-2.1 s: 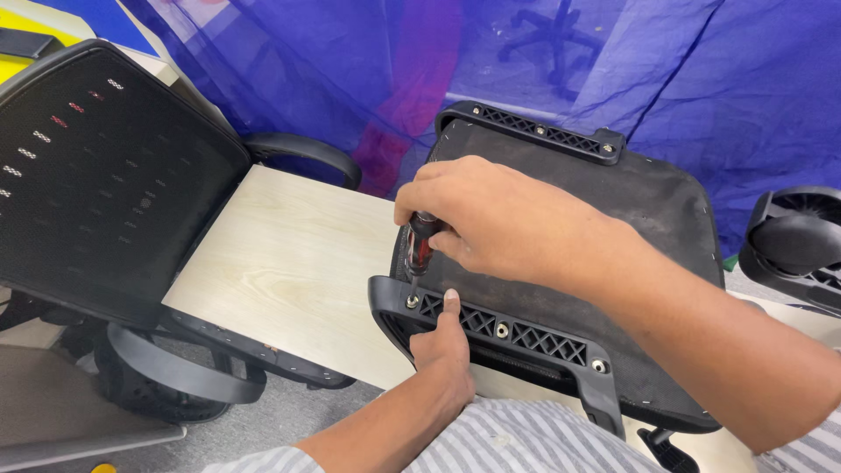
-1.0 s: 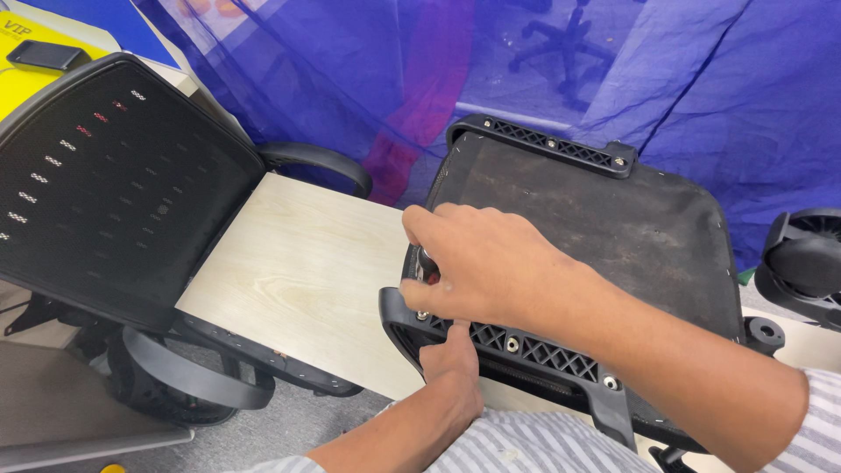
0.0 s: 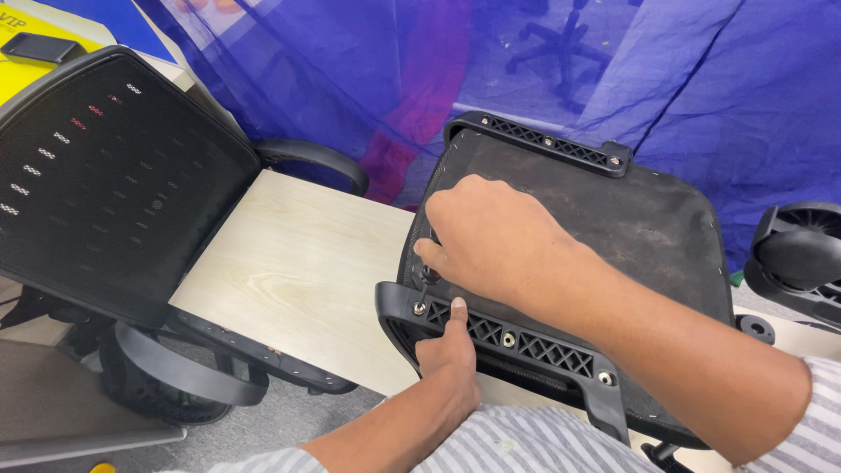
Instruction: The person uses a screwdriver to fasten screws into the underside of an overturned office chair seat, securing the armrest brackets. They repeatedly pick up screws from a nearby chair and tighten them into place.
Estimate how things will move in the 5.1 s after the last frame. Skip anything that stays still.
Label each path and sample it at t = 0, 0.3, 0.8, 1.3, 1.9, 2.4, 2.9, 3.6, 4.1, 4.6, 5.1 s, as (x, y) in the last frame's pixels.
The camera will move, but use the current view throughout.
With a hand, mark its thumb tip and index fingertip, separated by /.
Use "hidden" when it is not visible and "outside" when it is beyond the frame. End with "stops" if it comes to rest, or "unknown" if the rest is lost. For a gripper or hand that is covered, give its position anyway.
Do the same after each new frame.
black office chair seat: (585, 250) (585, 244) (585, 244) (582, 251) (584, 249) (585, 245) (587, 248) (591, 241) (589, 250) (580, 256) (575, 267)
right hand: (427, 249)/(465, 240) (438, 282)/(450, 241) (442, 276)/(468, 267) (436, 299)/(415, 245) (425, 276)/(457, 255) (436, 279)/(443, 240) (426, 268)/(467, 251) (437, 266)/(450, 246) (421, 260)/(464, 240) (423, 220)/(470, 252) (388, 275)/(402, 240)

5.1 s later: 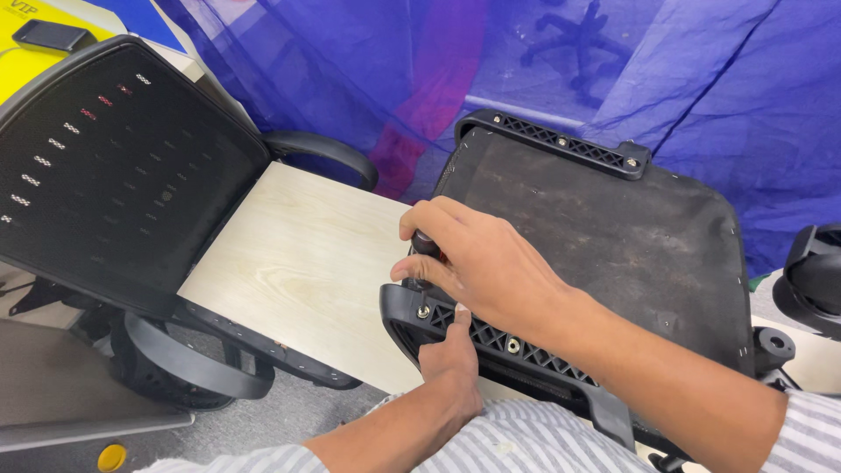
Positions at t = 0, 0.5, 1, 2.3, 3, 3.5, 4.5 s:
red and black screwdriver: (422, 261) (428, 246) (457, 229) (493, 223) (424, 235) (433, 226) (423, 239)
brass-colored screw: (424, 311) (432, 298) (452, 281) (441, 269) hidden hidden (401, 269)
black plastic armrest: (511, 352) (511, 345) (514, 335) (513, 328) (398, 278) (397, 283) (453, 329)
black office chair seat: (585, 269) (600, 259) (634, 235) (594, 258) (579, 260) (575, 262) (585, 272)
left hand: (463, 307)/(463, 344) (469, 296)/(450, 308) (481, 284)/(449, 283) (483, 278)/(456, 284) (459, 276)/(467, 294) (469, 285)/(454, 306) (457, 288)/(448, 317)
right hand: (395, 273)/(410, 238) (438, 249)/(402, 185) (472, 220)/(445, 167) (522, 187)/(525, 148) (431, 253)/(414, 198) (416, 252)/(424, 201) (434, 237)/(422, 207)

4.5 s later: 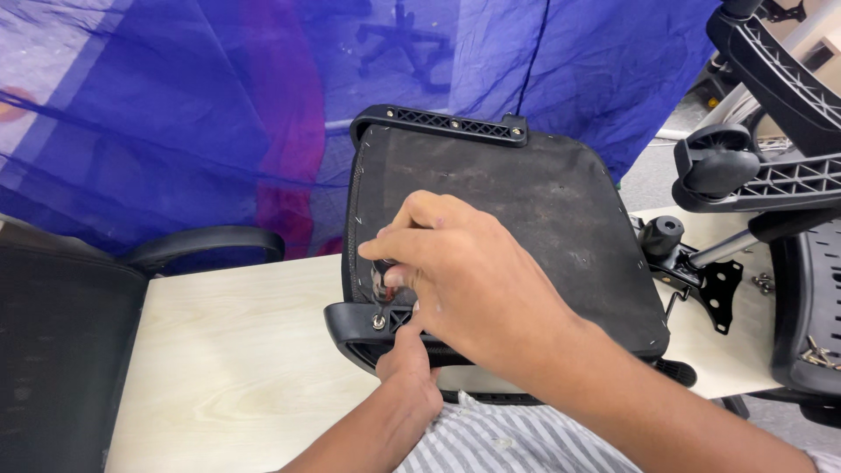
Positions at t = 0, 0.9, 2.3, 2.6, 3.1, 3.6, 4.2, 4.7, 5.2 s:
red and black screwdriver: (385, 282) (392, 256) (387, 286) (377, 281) (378, 277) (379, 285) (365, 253) (396, 256) (404, 283)
brass-colored screw: (378, 322) (383, 326) (377, 323) (378, 320) (377, 321) (382, 323) (395, 315) (409, 318) (401, 328)
black plastic armrest: (434, 344) (452, 343) (459, 342) (458, 351) (472, 338) (476, 339) (482, 327) stops
black office chair seat: (519, 236) (528, 242) (525, 213) (525, 212) (525, 208) (514, 220) (512, 261) (508, 242) (512, 248)
left hand: (420, 305)/(423, 335) (428, 310)/(427, 346) (426, 307)/(428, 346) (425, 317)/(428, 347) (422, 310)/(428, 339) (424, 312)/(427, 350) (435, 295)/(431, 318) (442, 295)/(420, 312) (433, 298)/(421, 314)
right hand: (395, 276)/(370, 253) (378, 241)/(413, 241) (433, 281)/(380, 265) (389, 292)/(397, 276) (365, 270)/(409, 239) (352, 262)/(402, 268) (352, 275)/(377, 229) (410, 259)/(396, 227) (393, 272)/(422, 244)

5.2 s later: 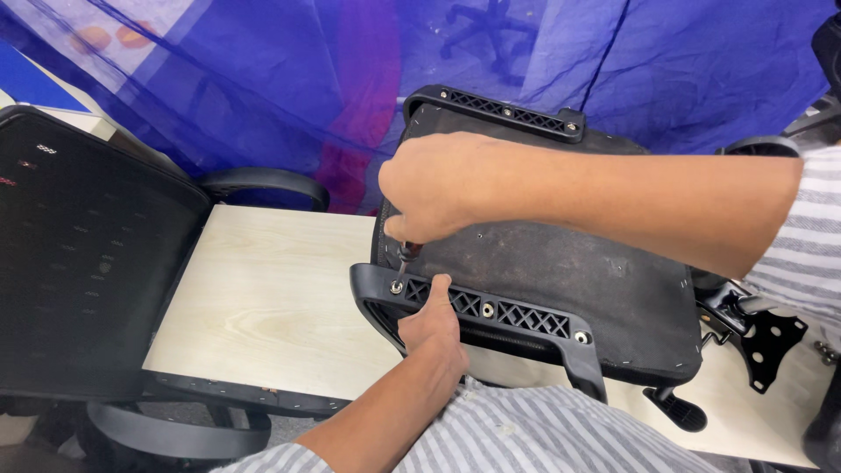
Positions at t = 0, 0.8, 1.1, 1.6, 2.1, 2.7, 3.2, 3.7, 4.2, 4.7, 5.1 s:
red and black screwdriver: (410, 247) (399, 244) (402, 259) (392, 253) (385, 252) (392, 244) (382, 242) (381, 264) (367, 258) (366, 266) (357, 269)
brass-colored screw: (397, 288) (390, 293) (392, 295) (395, 296) (392, 300) (394, 303) (387, 302) (393, 301) (391, 301) (388, 308) (387, 307)
black plastic armrest: (485, 315) (482, 318) (485, 320) (484, 321) (483, 324) (483, 325) (477, 325) (482, 328) (481, 325) (478, 333) (476, 331)
left hand: (446, 276)/(433, 290) (439, 277)/(431, 296) (444, 280)/(438, 305) (445, 282)/(436, 305) (439, 284)/(435, 315) (442, 286)/(432, 312) (436, 287)/(428, 311) (443, 290)/(430, 318) (439, 287)/(428, 309) (437, 294)/(428, 323) (433, 291)/(424, 322)
right hand: (401, 234)/(435, 215) (412, 246)/(409, 237) (420, 249)/(437, 244) (409, 247)/(407, 243) (401, 256)/(402, 244) (421, 233)/(377, 208) (405, 247)/(398, 225) (367, 247)/(410, 244) (382, 269)/(376, 249) (378, 269)/(407, 260) (372, 264)/(364, 258)

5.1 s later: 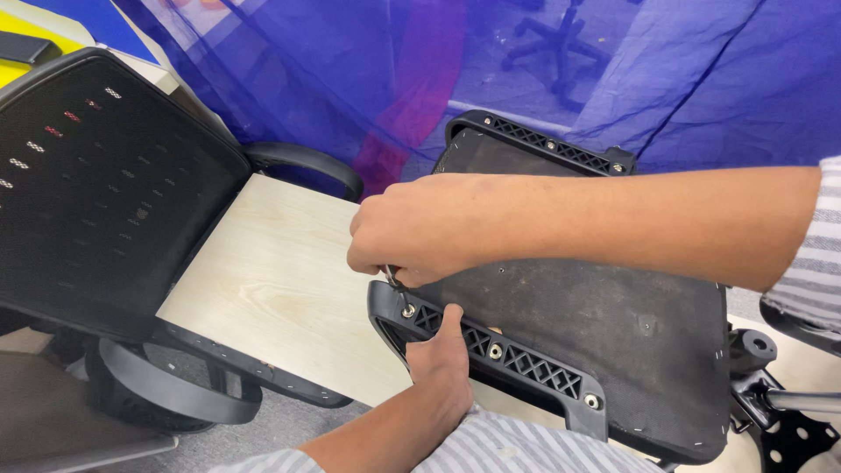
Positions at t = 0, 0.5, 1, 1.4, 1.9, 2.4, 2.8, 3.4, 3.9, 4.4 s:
red and black screwdriver: (393, 276) (401, 275) (408, 274) (398, 279) (399, 280) (400, 281) (393, 271) (400, 293) (523, 263) (656, 412)
brass-colored screw: (409, 311) (408, 313) (405, 317) (409, 314) (410, 310) (411, 308) (410, 306) (406, 313) (387, 321) (387, 321)
black plastic armrest: (493, 356) (493, 356) (490, 360) (493, 359) (495, 356) (494, 353) (494, 353) (490, 356) (474, 359) (446, 361)
black office chair seat: (562, 279) (564, 305) (563, 290) (565, 280) (568, 292) (568, 278) (568, 276) (565, 233) (562, 272) (547, 270)
left hand: (458, 306)/(441, 334) (457, 300)/(434, 333) (456, 309)/(432, 349) (459, 309)/(435, 333) (461, 308)/(427, 324) (464, 308)/(440, 334) (461, 305)/(452, 322) (459, 311)/(449, 333) (444, 302)/(439, 325) (440, 325)/(418, 352)
right hand: (409, 273)/(402, 266) (403, 280)/(386, 275) (420, 267)/(431, 255) (411, 260)/(408, 257) (410, 284)/(391, 273) (420, 273)/(414, 255) (414, 267)/(401, 264) (401, 271)/(410, 264) (540, 266)/(528, 272) (685, 427)/(650, 426)

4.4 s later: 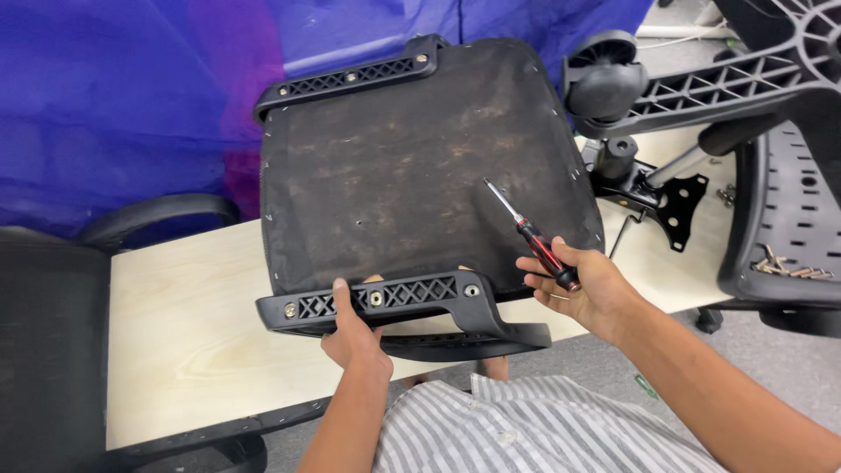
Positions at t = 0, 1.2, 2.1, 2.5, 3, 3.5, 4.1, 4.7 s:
red and black screwdriver: (534, 239) (574, 269) (725, 277) (826, 348) outside outside (829, 266) outside
black office chair seat: (423, 177) (403, 173) (373, 181) stops
left hand: (339, 282)/(345, 313) (479, 303)/(483, 333) (715, 272)/(727, 301) (836, 290)/(829, 311) outside outside (774, 256)/(763, 245) (753, 242)/(754, 237)
right hand: (557, 237)/(535, 253) (565, 282)/(552, 294) (713, 293)/(690, 298) (794, 305)/(774, 316) (821, 329)/outside (830, 307)/(833, 319) (809, 281)/(807, 286) (839, 271)/(826, 273)

